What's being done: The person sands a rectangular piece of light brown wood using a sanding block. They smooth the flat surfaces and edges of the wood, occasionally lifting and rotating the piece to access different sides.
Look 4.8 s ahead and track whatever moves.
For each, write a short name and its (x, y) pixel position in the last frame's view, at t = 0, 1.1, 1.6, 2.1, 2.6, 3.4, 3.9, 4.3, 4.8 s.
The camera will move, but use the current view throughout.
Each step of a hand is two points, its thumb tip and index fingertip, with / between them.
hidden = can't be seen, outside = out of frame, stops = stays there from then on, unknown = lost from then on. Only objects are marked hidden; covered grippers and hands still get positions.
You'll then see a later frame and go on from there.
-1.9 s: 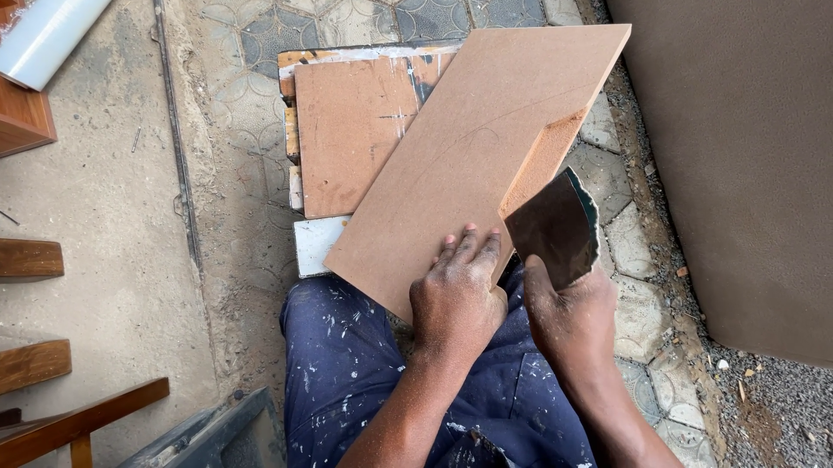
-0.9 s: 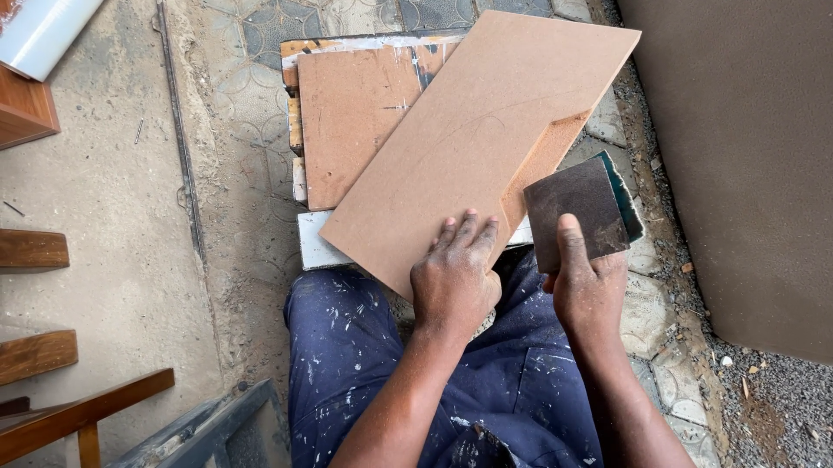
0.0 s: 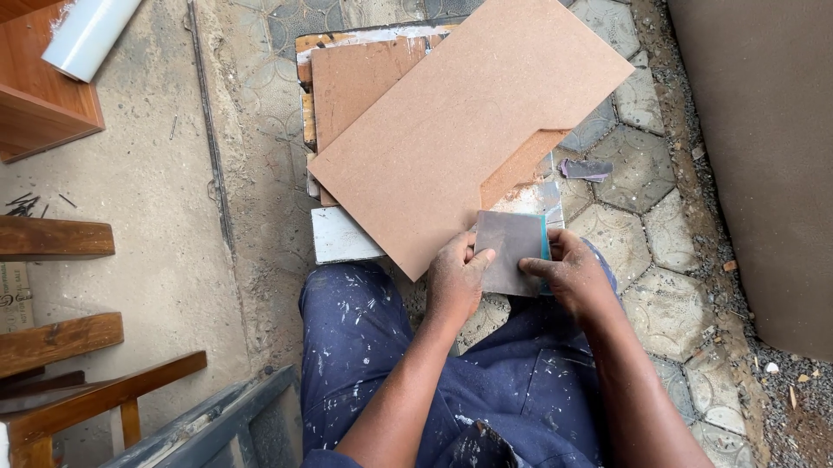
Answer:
light brown notched wooden board: (469, 124) (469, 115) (469, 116) (471, 115) (472, 114) (470, 118) (462, 123) (446, 134) (444, 134)
dark folded sandpaper with teal backing: (512, 252) (517, 208) (511, 231) (534, 193) (534, 193) (531, 198) (520, 199) (511, 202) (499, 208)
left hand: (490, 254)/(485, 243) (463, 173)/(441, 141) (470, 176)/(440, 142) (475, 179)/(440, 141) (475, 178)/(440, 140) (487, 190)/(441, 144) (471, 199)/(433, 150) (457, 186)/(412, 159) (462, 175)/(410, 155)
right hand: (517, 264)/(528, 240) (495, 179)/(526, 174) (484, 203)/(512, 197) (513, 168)/(538, 158) (515, 169)/(539, 158) (512, 173)/(540, 163) (511, 222)/(505, 198) (489, 235)/(507, 180) (506, 236)/(491, 189)

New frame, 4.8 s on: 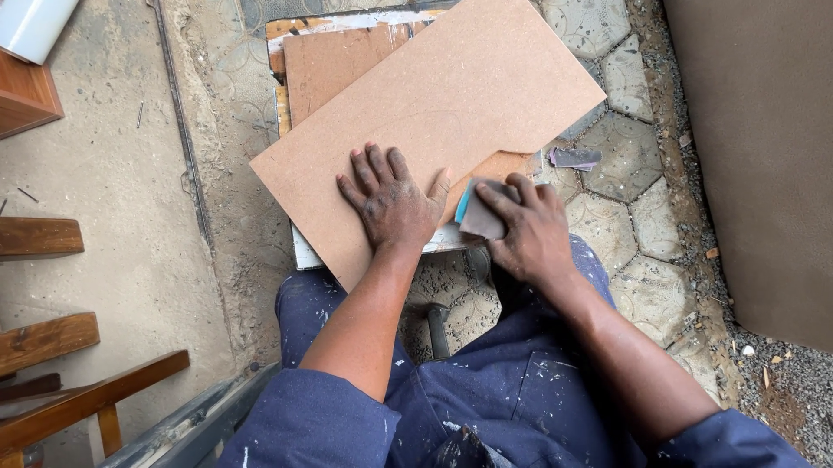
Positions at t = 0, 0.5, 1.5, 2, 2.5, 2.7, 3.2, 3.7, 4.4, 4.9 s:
light brown notched wooden board: (428, 130) (430, 129) (429, 130) (428, 129) (426, 126) (427, 126) (426, 125) (425, 126) (423, 126) (379, 118)
dark folded sandpaper with teal backing: (487, 209) (490, 222) (501, 187) (489, 203) (475, 210) (487, 197) (514, 179) (523, 182) (531, 175) (473, 185)
left hand: (447, 174)/(392, 152) (451, 181)/(398, 138) stops
right hand: (494, 238)/(478, 189) (494, 252)/(470, 208) (504, 216)/(496, 174) (491, 232)/(470, 196) (470, 230)/(460, 206) (490, 218)/(472, 197) (514, 205)/(502, 178) (523, 203)/(513, 177) (534, 199)/(518, 173) (470, 211)/(466, 168)

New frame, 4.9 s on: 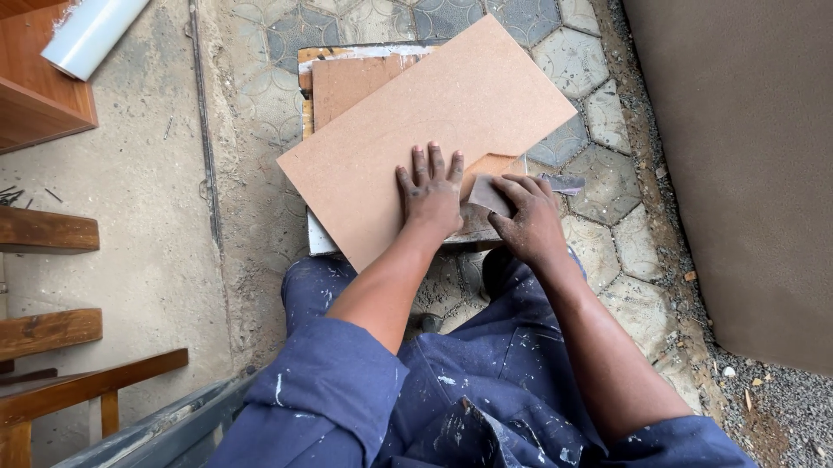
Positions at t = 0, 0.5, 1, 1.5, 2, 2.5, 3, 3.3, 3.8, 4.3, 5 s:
light brown notched wooden board: (426, 137) (411, 158) (410, 201) (411, 186) (442, 224) (437, 217) (456, 224) (451, 229) (450, 235) (450, 230) (438, 227)
dark folded sandpaper with teal backing: (495, 195) (545, 171) (506, 215) (480, 227) (557, 203) (543, 258) (517, 271) (532, 278) (521, 275) (571, 274) (510, 303)
left hand: (453, 217)/(458, 154) (421, 185)/(433, 162) (408, 168)/(418, 182) (426, 164)/(356, 134) (448, 184)/(413, 131) (444, 191)/(390, 142) (471, 203)/(433, 141) (459, 186)/(427, 152) (452, 190)/(433, 156) (441, 185)/(426, 156) (424, 185)/(413, 159)
right hand: (490, 216)/(491, 181) (544, 194)/(549, 152) (516, 237)/(500, 204) (474, 263)/(473, 210) (575, 230)/(582, 206) (538, 277)/(553, 258) (512, 273)/(542, 306) (522, 297)/(528, 313) (516, 298)/(527, 317) (583, 278)/(569, 296) (527, 312)/(536, 268)

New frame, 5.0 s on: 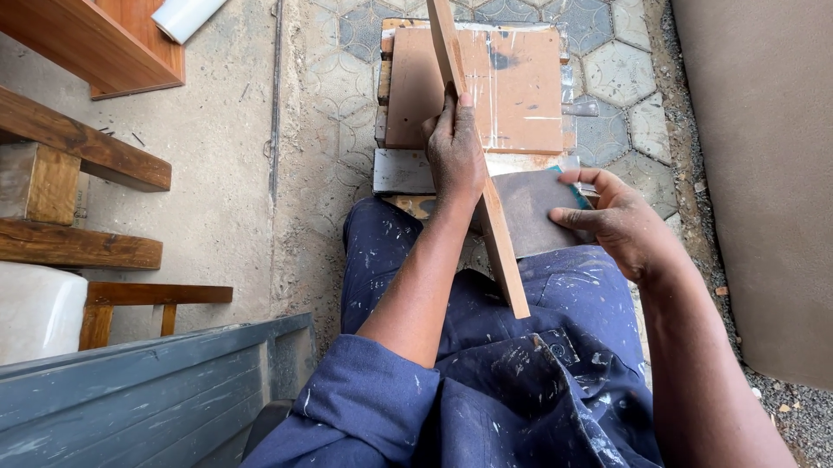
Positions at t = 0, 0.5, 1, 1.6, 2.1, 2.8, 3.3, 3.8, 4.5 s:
left hand: (461, 101)/(449, 85) (467, 114)/(457, 101) (467, 119)/(459, 103) (471, 120)/(463, 109) (473, 120)/(463, 106) (462, 118)/(457, 107) (474, 114)/(468, 108) (473, 117)/(468, 111) (475, 121)/(474, 106)
right hand: (556, 216)/(565, 178) (485, 174)/(516, 179) (501, 189)/(550, 172) (499, 190)/(535, 163) (497, 177)/(530, 158) (498, 198)/(521, 190) (498, 189)/(522, 182) (500, 193)/(519, 186) (505, 187)/(526, 180)

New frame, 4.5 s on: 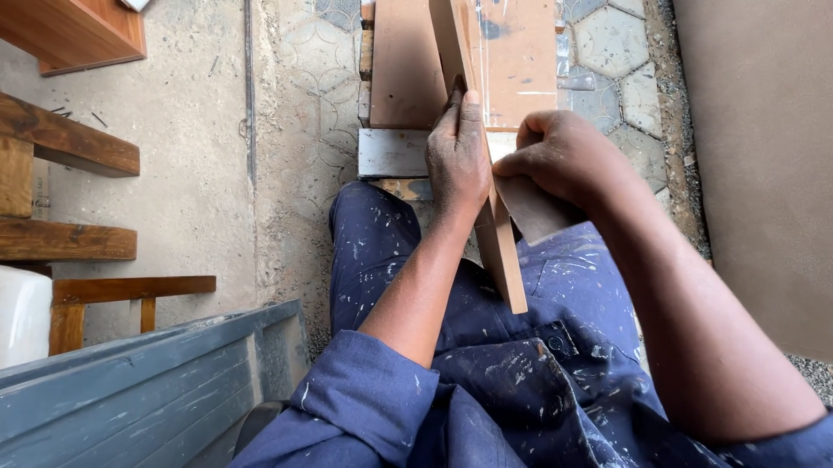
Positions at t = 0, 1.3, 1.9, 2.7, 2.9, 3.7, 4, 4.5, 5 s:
light brown notched wooden board: (475, 140) (467, 137) (467, 131) (448, 115) (451, 112) (462, 103) (457, 108) (454, 111) (470, 113)
dark folded sandpaper with teal backing: (539, 202) (521, 186) (527, 206) (507, 175) (487, 114) (514, 147) (498, 118) (503, 154) (530, 210)
left hand: (469, 98)/(466, 81) (461, 93)/(456, 80) (459, 98)/(454, 88) (442, 109)/(457, 118) (449, 100)/(455, 88) (454, 99)/(449, 76) (451, 98)/(447, 75) (444, 101)/(439, 81) (467, 94)/(458, 66)
right hand: (502, 173)/(525, 165) (488, 161)/(506, 153) (492, 175)/(508, 169) (468, 144)/(480, 132) (457, 74)/(470, 64) (479, 116)/(497, 107) (462, 84)/(487, 77) (467, 125)/(485, 117) (497, 176)/(515, 174)

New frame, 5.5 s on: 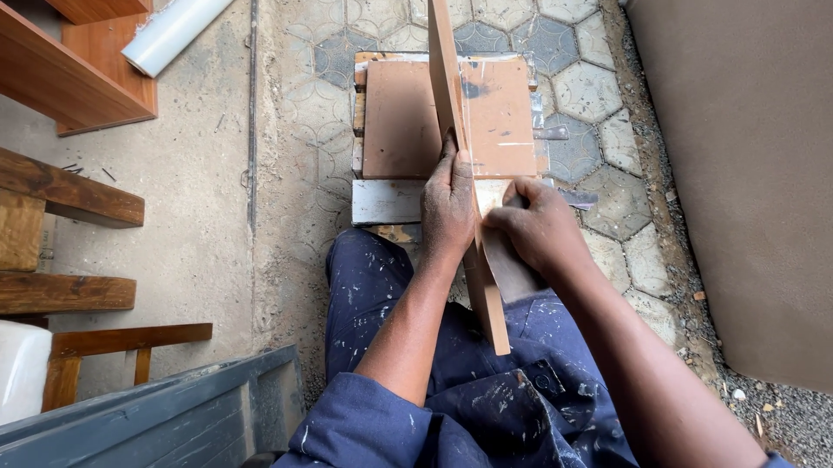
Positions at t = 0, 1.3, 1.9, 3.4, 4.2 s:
dark folded sandpaper with teal backing: (518, 255) (543, 263) (526, 266) (547, 274) (492, 167)
left hand: (461, 153)/(452, 127) (467, 148)/(456, 125) (471, 149)/(459, 123) (470, 149)/(462, 124) (508, 243)/(494, 178)
right hand: (487, 220)/(506, 212) (508, 234)/(523, 240) (488, 232)/(516, 233) (484, 243)/(505, 244) (465, 128)/(490, 130)

